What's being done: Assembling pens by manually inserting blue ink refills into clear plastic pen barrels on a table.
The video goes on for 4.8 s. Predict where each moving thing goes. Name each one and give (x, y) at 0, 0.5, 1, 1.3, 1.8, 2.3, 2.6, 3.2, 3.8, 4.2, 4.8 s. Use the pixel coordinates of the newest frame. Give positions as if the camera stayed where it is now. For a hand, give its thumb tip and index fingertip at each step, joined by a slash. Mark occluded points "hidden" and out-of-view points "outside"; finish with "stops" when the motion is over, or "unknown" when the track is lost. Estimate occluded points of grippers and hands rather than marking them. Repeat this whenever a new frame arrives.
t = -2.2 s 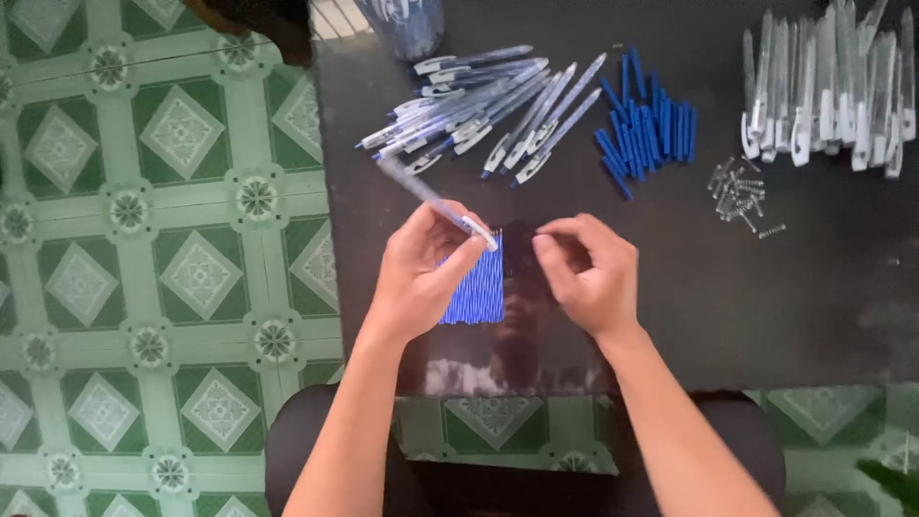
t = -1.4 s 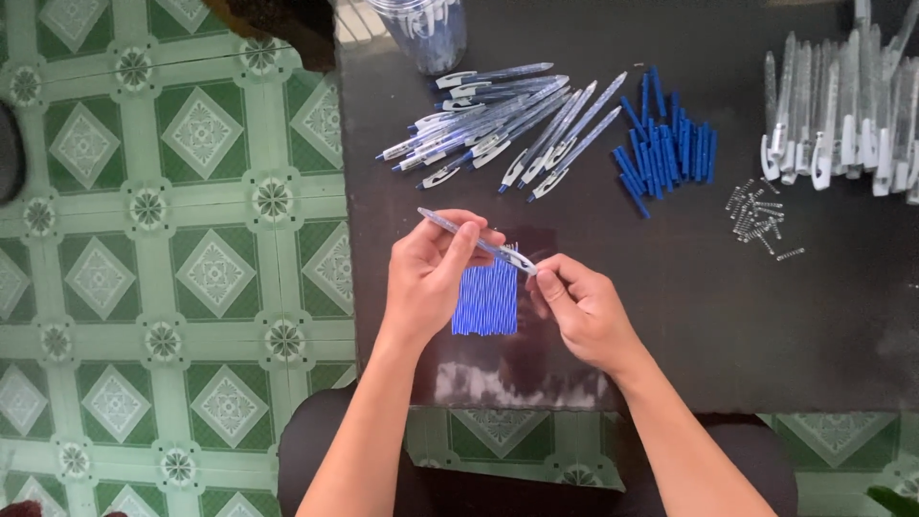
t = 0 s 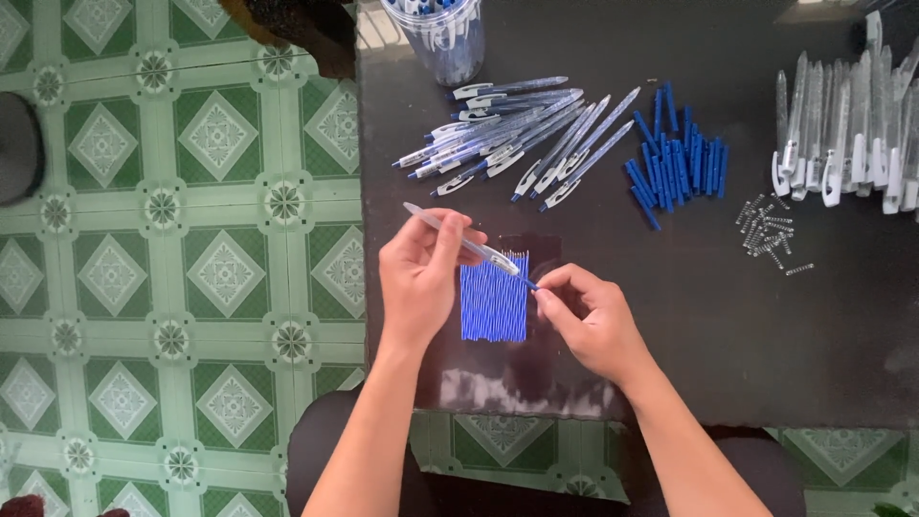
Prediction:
clear pen barrel with white clip: (462, 238) (465, 239) (434, 232) (390, 227) (473, 254) (422, 237) (501, 277) (454, 243) (455, 252) (474, 260) (417, 239)
thin blue ink refill: hidden (532, 282) (526, 283) (528, 285) (545, 282) (565, 258) (568, 288) (820, 220) (534, 279) (537, 291) (541, 286)
left hand: (454, 217)/(469, 223) (458, 217)/(474, 223) (422, 209)/(445, 212) (358, 200)/(389, 200) (516, 260)/(516, 253) (474, 230)/(477, 224) (540, 300)/(534, 304) (496, 235)/(493, 257) (509, 252)/(506, 254) (522, 272)/(513, 273) (456, 219)/(467, 221)
right hand: (540, 291)/(530, 293) (544, 291)/(531, 288) (550, 294)/(538, 292) (553, 297)/(540, 293) (558, 291)/(545, 288) (579, 278)/(560, 279) (544, 322)/(540, 288) (767, 237)/(784, 216) (548, 288)/(533, 287) (545, 301)/(538, 295) (543, 308)/(542, 283)

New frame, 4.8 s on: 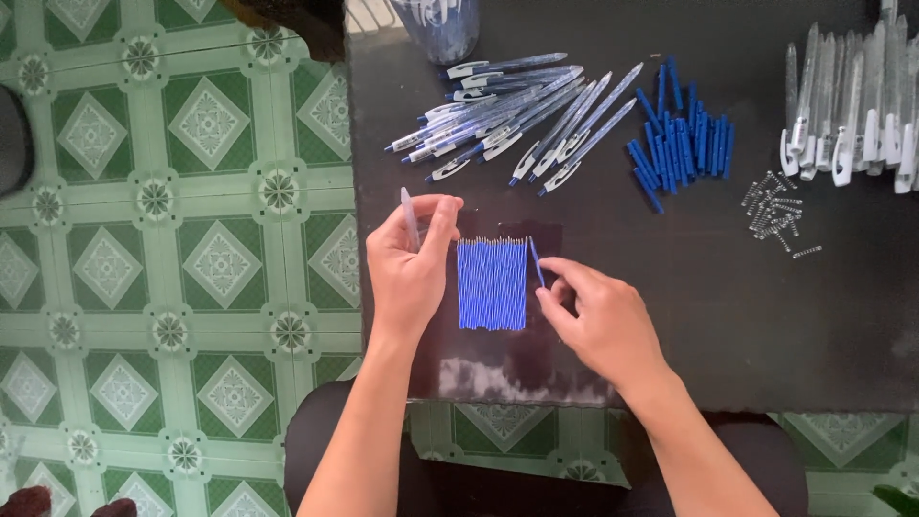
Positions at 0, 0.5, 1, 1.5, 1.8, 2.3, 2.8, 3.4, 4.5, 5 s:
clear pen barrel with white clip: (412, 225) (472, 245) (487, 255) (460, 245) (451, 239) (506, 249) outside hidden hidden hidden
clear pen barrel with white clip: (590, 145) (590, 145) (590, 145) (590, 145) (590, 145) (590, 145) (590, 145) (590, 145) (581, 216) (492, 230)
thin blue ink refill: (540, 273) (524, 293) hidden hidden hidden hidden hidden hidden hidden hidden
dark blue pen plunger: hidden hidden (545, 268) (720, 167) (704, 151) (697, 161) stops
left hand: (451, 205)/(463, 206) (521, 255)/(523, 248) (536, 265)/(531, 262) (501, 229)/(508, 241) (488, 222)/(501, 227) (499, 239)/(525, 200) (455, 213)/(475, 201) (447, 208)/(470, 205) (520, 245)/(519, 222) (499, 228)/(511, 226)
right hand: (542, 295)/(542, 270) (577, 273)/(547, 251) (550, 285)/(544, 263) (708, 193)/(714, 196) (699, 177)/(710, 165) (522, 295)/(523, 280) outside/(910, 197) (838, 186)/(825, 199) (596, 250)/(592, 242) (544, 271)/(532, 306)

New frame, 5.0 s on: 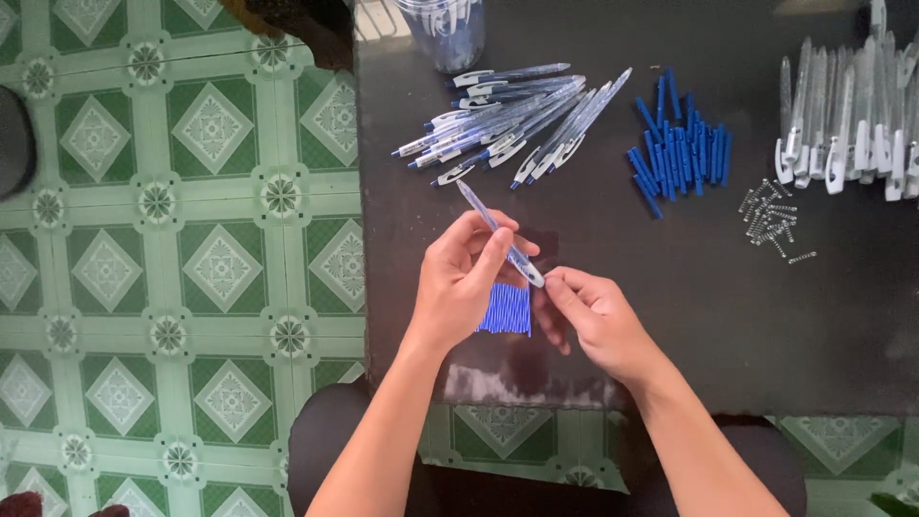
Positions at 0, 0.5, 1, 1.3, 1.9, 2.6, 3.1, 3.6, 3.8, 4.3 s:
clear pen barrel with white clip: (501, 233) (498, 233) (468, 221) (457, 213) (443, 211) (471, 219) (514, 259) (444, 221) (442, 219) (447, 224)
thin blue ink refill: hidden hidden hidden hidden (533, 269) (549, 276) (587, 287) (788, 227) (710, 247) (547, 289)
dark blue pen plunger: hidden hidden (534, 271) (530, 273) hidden hidden hidden (608, 337) (608, 337) hidden
left hand: (506, 231)/(518, 230) (507, 229)/(514, 232) (477, 212)/(480, 217) (466, 208)/(469, 211) (447, 204)/(456, 208) (514, 231)/(514, 231) (557, 295)/(546, 292) (480, 216)/(484, 232) (475, 211)/(487, 223) (484, 226)/(485, 229)
right hand: (550, 275)/(537, 309) (549, 274)/(544, 304) (540, 278)/(541, 286) (535, 291)/(526, 278) (546, 284)/(531, 284) (555, 286)/(535, 276) (545, 313)/(542, 279) (733, 207)/(767, 186) (614, 254)/(595, 253) (558, 290)/(556, 268)

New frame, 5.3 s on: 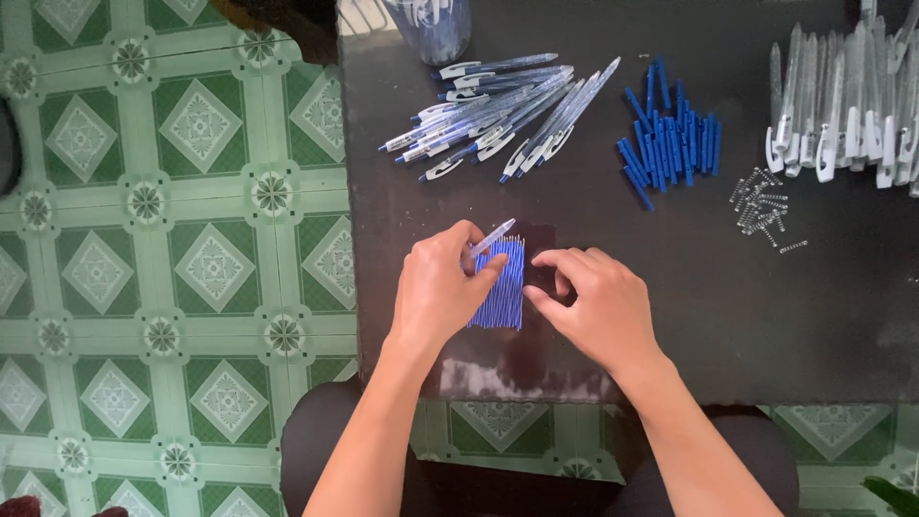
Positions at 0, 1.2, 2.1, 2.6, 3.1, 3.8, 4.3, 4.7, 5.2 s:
clear pen barrel with white clip: (485, 243) (486, 253) (479, 243) (534, 291) (508, 269) (446, 239) (456, 234) (507, 239) (609, 179)
dark blue pen plunger: hidden hidden (565, 331) (551, 312) (548, 294) (743, 157) (641, 182) (648, 187) (648, 187)
left hand: (498, 264)/(480, 255) (496, 293)/(479, 259) (504, 252)/(491, 257) (531, 311)/(533, 297) (528, 284)/(529, 278) (484, 221)/(488, 220) (484, 223)/(496, 219) (503, 252)/(524, 241) (362, 198)/(351, 185)
right hand: (533, 293)/(537, 270) (528, 334)/(530, 263) (573, 344)/(590, 349) (565, 331)/(579, 330) (558, 303)/(555, 303) (746, 184)/(755, 187) (652, 201)/(662, 216) (516, 299)/(518, 298) (598, 237)/(589, 237)

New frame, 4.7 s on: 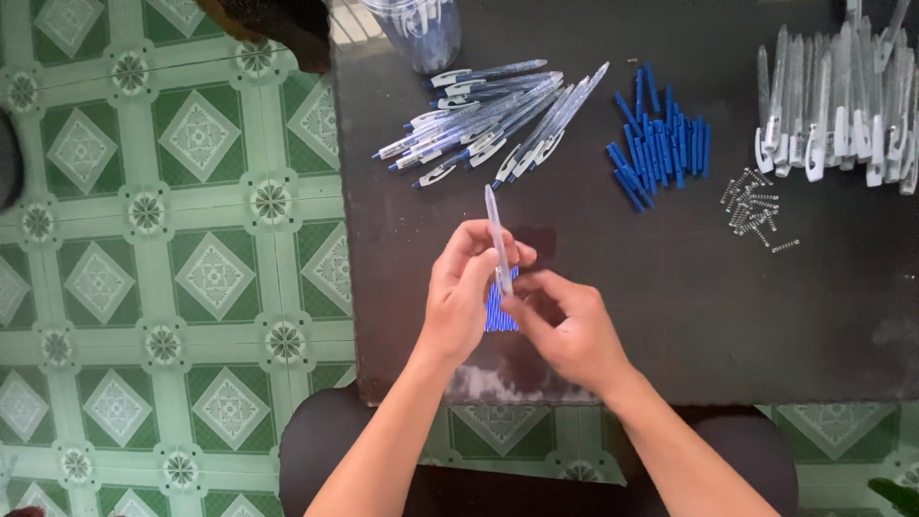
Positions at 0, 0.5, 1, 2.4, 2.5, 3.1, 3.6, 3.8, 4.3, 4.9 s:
clear pen barrel with white clip: (498, 241) (598, 180) (774, 125) hidden hidden hidden hidden hidden hidden hidden
clear pen barrel with white clip: (540, 126) (540, 126) (540, 126) (549, 113) (535, 117) (470, 252) (468, 248) (411, 227) (444, 237) (421, 230)
left hand: (493, 254)/(514, 243) (354, 204)/(343, 191) (321, 211)/(328, 205) (514, 178)/(504, 176) (522, 195)/(510, 196) (454, 237)/(474, 221) (457, 232)/(461, 235) (389, 214)/(402, 215) (432, 224)/(439, 226) (399, 217)/(412, 213)
right hand: (509, 301)/(511, 300) (588, 238)/(580, 237) (735, 184)/(742, 188) (591, 216)/(586, 237) (580, 222)/(574, 234) (526, 293)/(524, 321) (526, 283)/(525, 296) (531, 286)/(533, 291) (538, 288)/(522, 283) (546, 286)/(527, 285)

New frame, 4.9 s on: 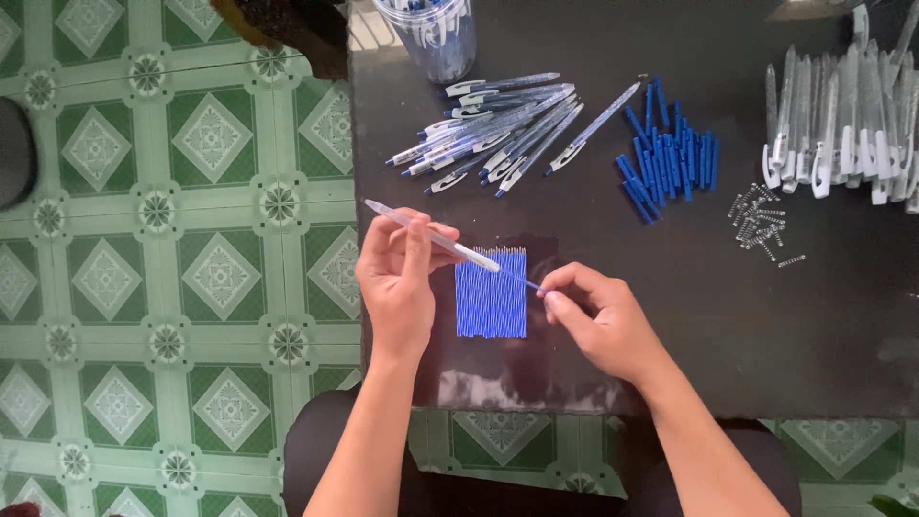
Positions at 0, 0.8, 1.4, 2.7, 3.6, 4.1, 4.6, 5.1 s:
clear pen barrel with white clip: (434, 236) (476, 247) (426, 242) (427, 241) (401, 247) (404, 247) (406, 247) (507, 283)
thin blue ink refill: (531, 284) (590, 274) (819, 202) (635, 253) (547, 289) (530, 297) (530, 296) hidden
left hand: (413, 222)/(425, 218) (455, 227)/(465, 233) (413, 219)/(426, 226) (462, 235)/(481, 243) (410, 217)/(434, 235) (418, 217)/(439, 238) (424, 217)/(441, 238) (554, 305)/(552, 282)
right hand: (554, 295)/(535, 293) (547, 293)/(548, 283) (784, 202)/(786, 207) (619, 295)/(609, 282) (550, 307)/(553, 288) (545, 315)/(539, 298) (550, 313)/(537, 286) (579, 353)/(605, 245)

